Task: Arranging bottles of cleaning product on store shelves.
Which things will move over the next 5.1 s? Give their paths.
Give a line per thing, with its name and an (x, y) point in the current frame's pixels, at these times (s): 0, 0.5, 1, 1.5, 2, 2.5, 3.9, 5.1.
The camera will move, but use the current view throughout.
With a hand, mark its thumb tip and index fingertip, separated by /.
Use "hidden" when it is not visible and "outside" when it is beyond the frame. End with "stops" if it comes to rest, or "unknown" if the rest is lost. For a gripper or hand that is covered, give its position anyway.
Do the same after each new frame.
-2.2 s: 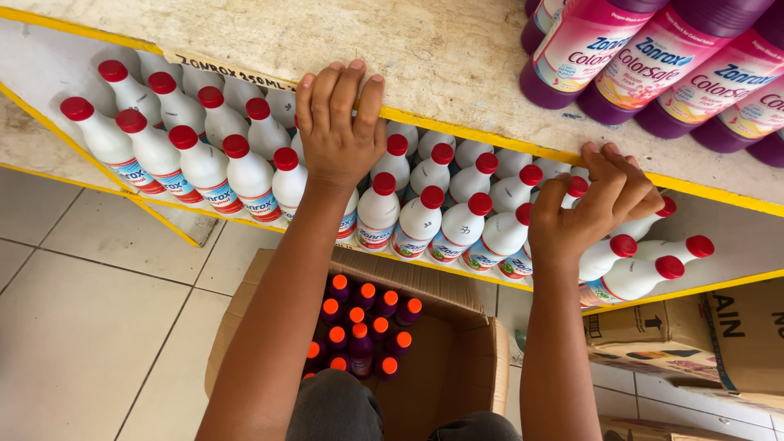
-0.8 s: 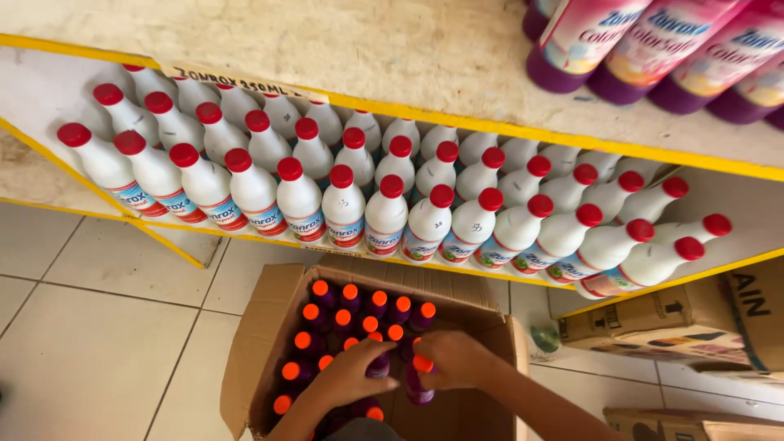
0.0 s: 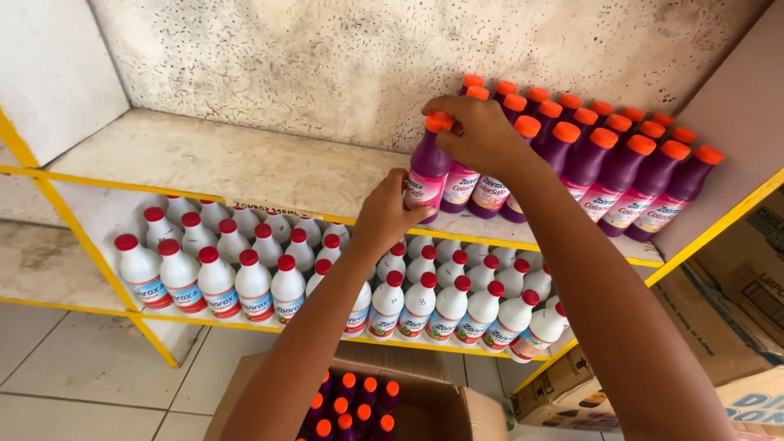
purple Zonrox bottle with orange cap: (428, 172) (422, 155) (418, 133) (420, 119) (411, 137) stops
purple Zonrox bottle with orange cap: hidden hidden hidden hidden hidden outside (411, 145) (423, 162)
purple Zonrox bottle with orange cap: (388, 396) (388, 396) (388, 396) (388, 396) (388, 396) (388, 396) (388, 396) outside
left hand: (433, 210)/(411, 177) (430, 205)/(412, 176) (419, 177)/(412, 157) (419, 173)/(410, 150) (416, 338)/(416, 309) outside (409, 210)/(403, 177) outside
right hand: (440, 138)/(429, 110) (430, 116)/(425, 101) (437, 106)/(426, 71) (441, 90)/(441, 89) (420, 325)/(424, 321) outside (430, 125)/(421, 122) (386, 433)/(396, 417)

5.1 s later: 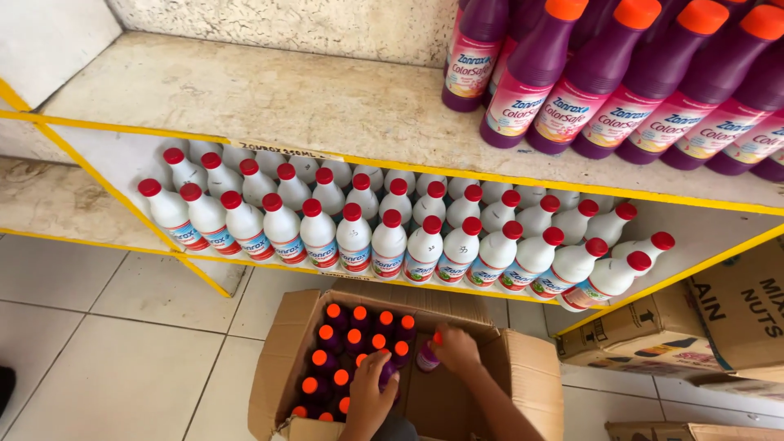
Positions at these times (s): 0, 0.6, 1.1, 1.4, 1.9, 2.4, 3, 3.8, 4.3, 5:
purple Zonrox bottle with orange cap: (430, 353) (455, 131) (447, 74) (449, 88) (453, 117) stops
purple Zonrox bottle with orange cap: hidden hidden hidden hidden hidden hidden hidden hidden (372, 392) (423, 273)
left hand: (396, 372)/(388, 350) (441, 202)/(418, 152) (445, 167)/(434, 136) (443, 180)/(433, 146) (444, 176)/(427, 138) (447, 202)/(435, 158) (455, 197)/(438, 155) (455, 190)/(432, 185) (453, 171)/(428, 177) (453, 162)/(450, 161)
right hand: (429, 342)/(439, 329) (457, 89)/(469, 44) (450, 29)/outside unknown

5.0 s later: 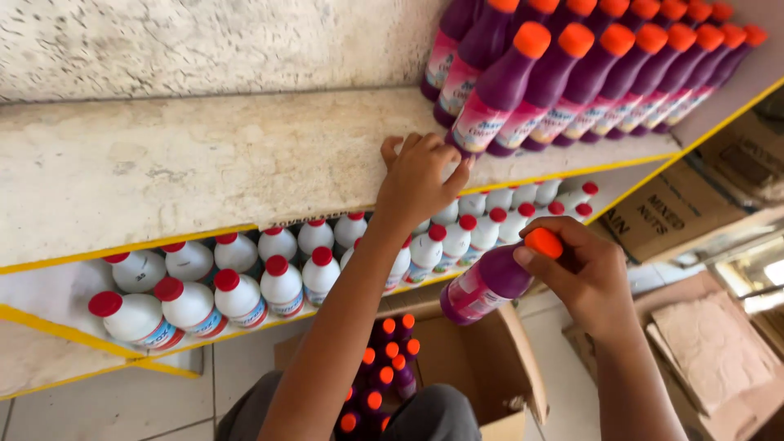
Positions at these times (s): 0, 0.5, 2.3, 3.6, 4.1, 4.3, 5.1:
purple Zonrox bottle with orange cap: (492, 279) (500, 168) (412, 55) stops
purple Zonrox bottle with orange cap: hidden hidden (410, 355) (470, 312) (512, 187) (482, 108) (423, 82)
left hand: (467, 164)/(457, 163) (472, 200)/(461, 140) (467, 292)/(440, 304) (448, 324)/(456, 329) (482, 271)/(453, 217) (443, 183)/(409, 138) (412, 127)/(389, 102)
right hand: (518, 258)/(526, 238) (511, 105)/(543, 106) (482, 315)/(466, 317) (504, 313)/(495, 299) (520, 164)/(524, 114) (469, 62)/(505, 22) (427, 182)/(426, 169)

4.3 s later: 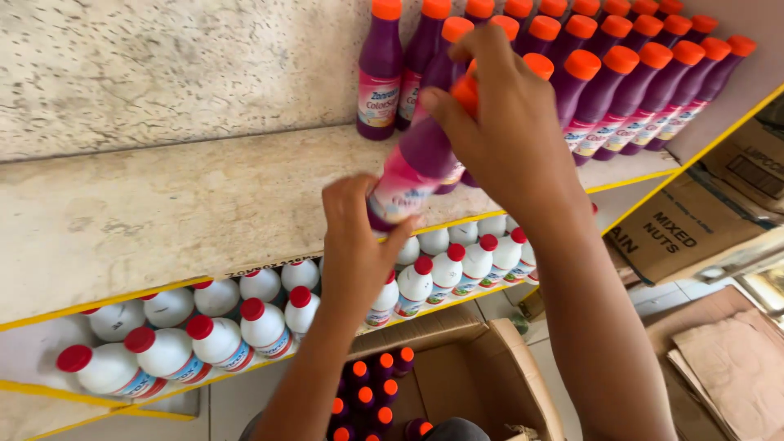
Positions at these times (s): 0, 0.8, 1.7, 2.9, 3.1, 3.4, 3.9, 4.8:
purple Zonrox bottle with orange cap: (419, 162) (391, 119) (397, 134) stops
purple Zonrox bottle with orange cap: hidden hidden (407, 387) (407, 144) (409, 138) (412, 153) (427, 152) (427, 152)
purple Zonrox bottle with orange cap: hidden hidden hidden hidden hidden hidden outside (404, 284)
left hand: (415, 219)/(374, 178) (391, 159)/(365, 136) (411, 391)/(404, 378) (412, 201)/(379, 159) (407, 194)/(382, 166) (412, 208)/(378, 159) (406, 398)/(399, 392) (399, 362)/(377, 293)
right hand: (426, 103)/(458, 62) (397, 220)/(395, 208) (408, 376)/(418, 368) (423, 105)/(411, 68) (437, 125)/(427, 84) (445, 329)/(440, 321) outside (428, 272)/(432, 215)

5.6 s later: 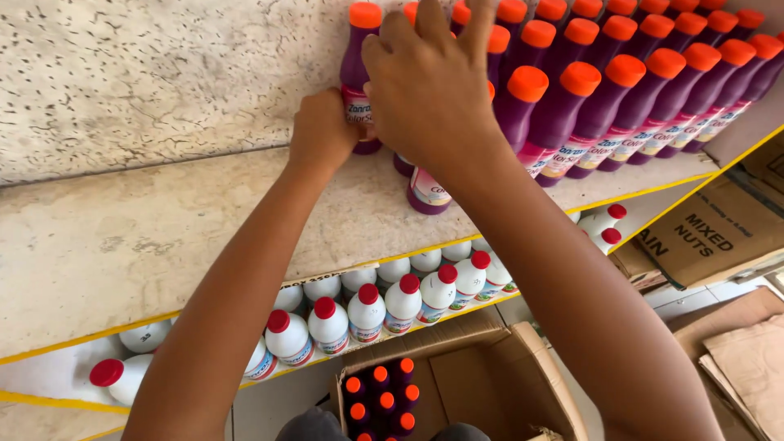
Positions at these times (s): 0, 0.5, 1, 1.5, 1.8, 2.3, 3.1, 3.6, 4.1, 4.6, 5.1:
purple Zonrox bottle with orange cap: (359, 83) (376, 124) stops
purple Zonrox bottle with orange cap: hidden hidden (416, 406) (454, 367) (463, 332) (375, 125) (383, 127) stops
purple Zonrox bottle with orange cap: hidden hidden hidden hidden hidden (397, 389) (403, 380) (409, 387) (443, 331) (415, 162) (409, 171)
left hand: (376, 133)/(349, 110) (451, 373)/(427, 337) (419, 380)/(403, 377) (426, 413)/(424, 364) (438, 391)/(418, 319) (375, 188)/(350, 177) (390, 383)/(387, 379) (389, 382)/(384, 384) (447, 376)/(422, 314) (421, 225)/(386, 183) (411, 230)/(380, 188)
right hand: (390, 76)/(392, 56) (435, 358)/(438, 348) (417, 413)/(426, 404) (482, 371)/(501, 367) (497, 329)/(515, 315) (407, 168)/(423, 156) (401, 387)/(409, 380) (410, 383)/(427, 372) (459, 305)/(505, 304) (407, 126)/(439, 98) (415, 152)/(428, 93)

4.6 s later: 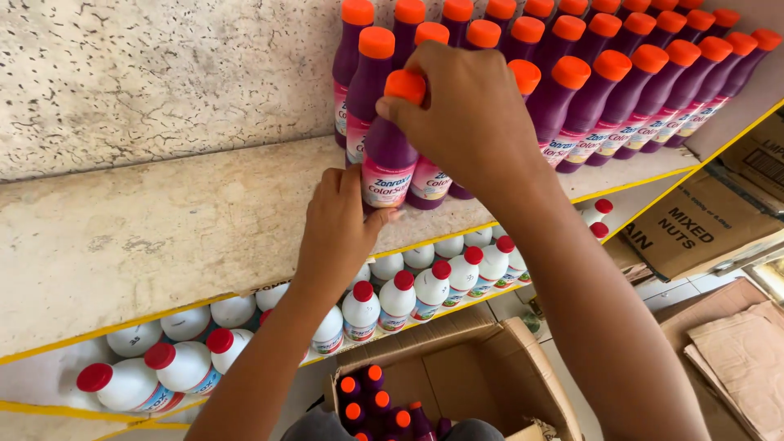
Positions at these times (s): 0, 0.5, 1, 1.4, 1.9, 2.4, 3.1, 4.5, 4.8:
purple Zonrox bottle with orange cap: (391, 147) (385, 157) (372, 169) (385, 175) (397, 195) (387, 192) (368, 193) (424, 140) (424, 140)
purple Zonrox bottle with orange cap: (420, 423) (420, 423) (420, 423) (420, 423) (420, 423) (420, 423) outside (335, 99) (347, 91)
left hand: (401, 214)/(365, 172) (393, 220)/(360, 177) (383, 214)/(346, 167) (393, 208)/(358, 159) (404, 224)/(362, 175) (402, 244)/(371, 192) (398, 241)/(371, 198) (330, 146)/(314, 129) (327, 139)/(323, 134)
right hand: (382, 110)/(415, 81) (391, 138)/(403, 75) (402, 122)/(441, 153) (418, 175)/(438, 176) (482, 322)/(498, 343) (463, 429)/(462, 418) outside (332, 150)/(363, 115) (347, 156)/(348, 156)

